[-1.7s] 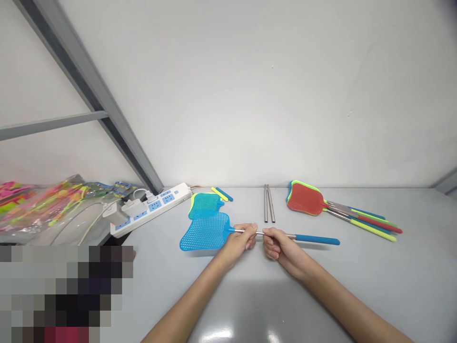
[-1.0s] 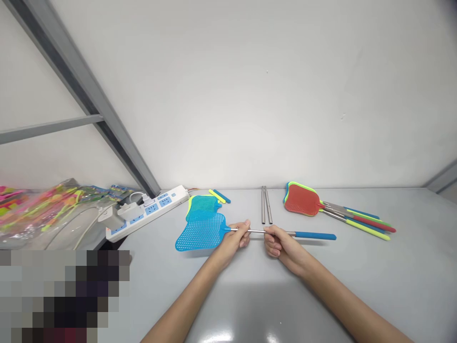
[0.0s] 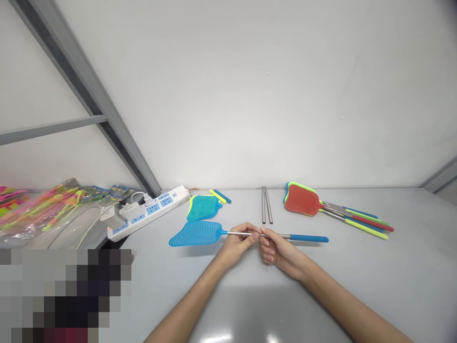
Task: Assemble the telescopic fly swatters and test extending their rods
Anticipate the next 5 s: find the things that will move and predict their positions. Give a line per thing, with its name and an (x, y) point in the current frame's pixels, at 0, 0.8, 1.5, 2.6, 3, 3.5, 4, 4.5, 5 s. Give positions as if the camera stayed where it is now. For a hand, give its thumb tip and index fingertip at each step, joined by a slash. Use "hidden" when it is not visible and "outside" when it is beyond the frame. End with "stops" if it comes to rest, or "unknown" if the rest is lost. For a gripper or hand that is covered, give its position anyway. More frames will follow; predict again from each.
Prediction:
blue telescopic fly swatter: (253, 234) (255, 232) (255, 229) (256, 228) (257, 228) (260, 224) (260, 225) (259, 228) (260, 230)
left hand: (260, 235)/(261, 235) (257, 229)/(258, 231) (254, 226)/(259, 227) (252, 225)/(259, 225) (247, 223)/(256, 222) (236, 215)/(251, 215) (238, 216)/(251, 214) (247, 221)/(258, 218) (252, 226)/(262, 232)
right hand: (263, 226)/(269, 245) (263, 227)/(268, 242) (263, 225)/(269, 239) (262, 227)/(267, 239) (264, 225)/(269, 237) (268, 222)/(271, 235) (268, 223)/(272, 237) (268, 225)/(271, 239) (268, 225)/(272, 242)

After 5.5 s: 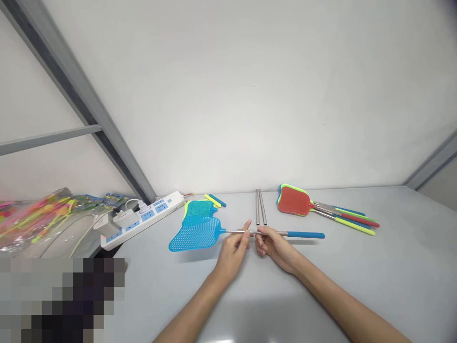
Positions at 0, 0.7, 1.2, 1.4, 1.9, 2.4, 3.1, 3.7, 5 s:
left hand: (251, 236)/(256, 247) (256, 240)/(265, 244) (254, 239)/(262, 242) (252, 239)/(256, 222) (256, 243)/(256, 222) (253, 237)/(258, 226) (243, 227)/(256, 224) (237, 221)/(249, 220) (226, 216)/(236, 216)
right hand: (260, 226)/(264, 245) (259, 229)/(263, 248) (257, 229)/(259, 250) (257, 229)/(258, 250) (261, 223)/(262, 244) (257, 229)/(259, 253) (254, 231)/(260, 244) (257, 228)/(263, 241) (259, 227)/(267, 239)

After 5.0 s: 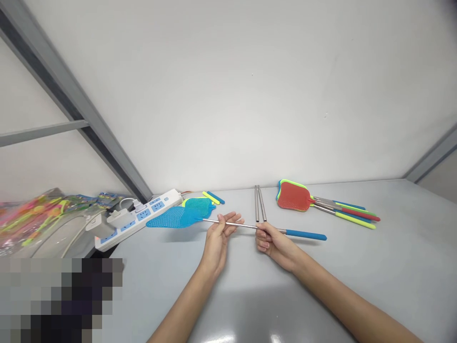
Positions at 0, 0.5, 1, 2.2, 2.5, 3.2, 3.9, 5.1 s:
blue telescopic fly swatter: (243, 226) (244, 228) (244, 227) (244, 228) (245, 228) (245, 228) (252, 223) (262, 211)
left hand: (224, 213)/(235, 213) (224, 218)/(236, 218) (211, 218)/(235, 215) (205, 221)/(222, 212) (206, 222)/(220, 212) (207, 222)/(210, 211) (213, 218)/(219, 211) (232, 228)/(237, 219)
right hand: (258, 224)/(266, 236) (258, 225)/(266, 237) (257, 224)/(264, 236) (259, 224)/(260, 239) (259, 224)/(259, 239) (259, 224)/(259, 239) (267, 221)/(271, 236) (278, 213)/(278, 230)

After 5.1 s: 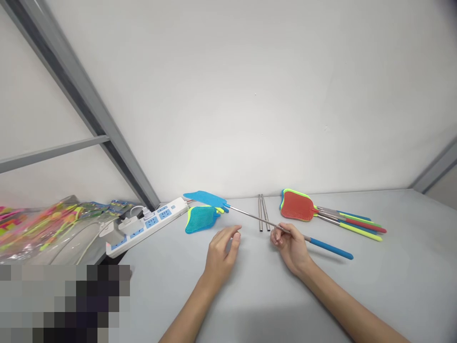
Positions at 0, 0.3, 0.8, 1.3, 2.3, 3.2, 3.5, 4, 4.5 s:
blue telescopic fly swatter: (266, 221) (268, 221) (282, 215) (282, 215) (252, 232) (245, 244) (238, 255) (237, 248) (238, 245)
left hand: (237, 237)/(242, 229) (230, 237)/(234, 226) (208, 240)/(218, 233) (215, 239)/(224, 234) (250, 243)/(256, 234) (258, 243)/(258, 250) (261, 249)/(259, 259) (255, 246)/(256, 262) (254, 240)/(246, 259)
right hand: (282, 223)/(282, 240) (286, 222)/(287, 239) (297, 220)/(301, 237) (298, 220)/(303, 238) (274, 228)/(277, 249) (263, 239)/(265, 263) (260, 242)/(264, 270) (259, 245)/(270, 262) (263, 238)/(275, 252)

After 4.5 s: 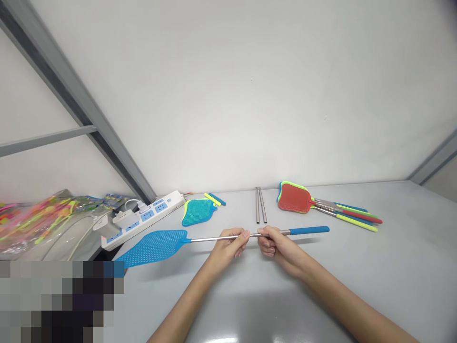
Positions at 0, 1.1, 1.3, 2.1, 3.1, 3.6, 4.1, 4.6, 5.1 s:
blue telescopic fly swatter: (234, 237) (234, 230) (234, 230) (233, 228) (225, 247) stops
left hand: (250, 232)/(241, 251) (237, 227)/(232, 245) (236, 228)/(231, 244) (231, 224)/(230, 240) (251, 235)/(257, 263) (243, 227)/(260, 257) (246, 229)/(258, 258) (247, 230)/(259, 257) (250, 233)/(259, 259)
right hand: (259, 230)/(271, 244) (266, 225)/(280, 236) (267, 224)/(280, 235) (265, 223)/(275, 241) (254, 238)/(261, 259) (254, 237)/(262, 255) stops

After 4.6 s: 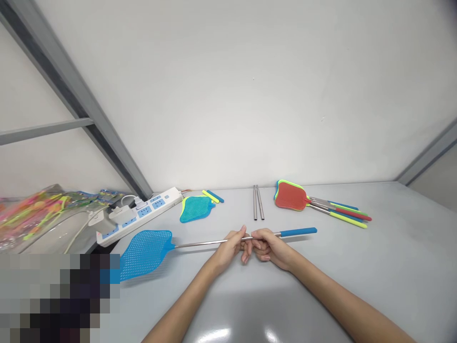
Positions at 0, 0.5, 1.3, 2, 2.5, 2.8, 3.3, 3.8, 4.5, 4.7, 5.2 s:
blue telescopic fly swatter: (224, 241) (225, 242) (224, 241) (223, 239) (222, 237) (222, 236) (220, 234) (218, 233) stops
left hand: (245, 226)/(257, 251) (248, 229)/(257, 253) (250, 231)/(259, 252) (246, 230)/(257, 250) (242, 228)/(251, 249) (241, 227)/(249, 248) (239, 226)/(246, 247) (236, 226)/(246, 240) (234, 225)/(247, 234) stops
right hand: (254, 234)/(262, 246) (254, 235)/(262, 247) (253, 235)/(260, 249) (254, 233)/(261, 246) (257, 230)/(264, 243) (258, 229)/(264, 242) (258, 228)/(266, 242) (260, 227)/(267, 240) (263, 225)/(268, 237) stops

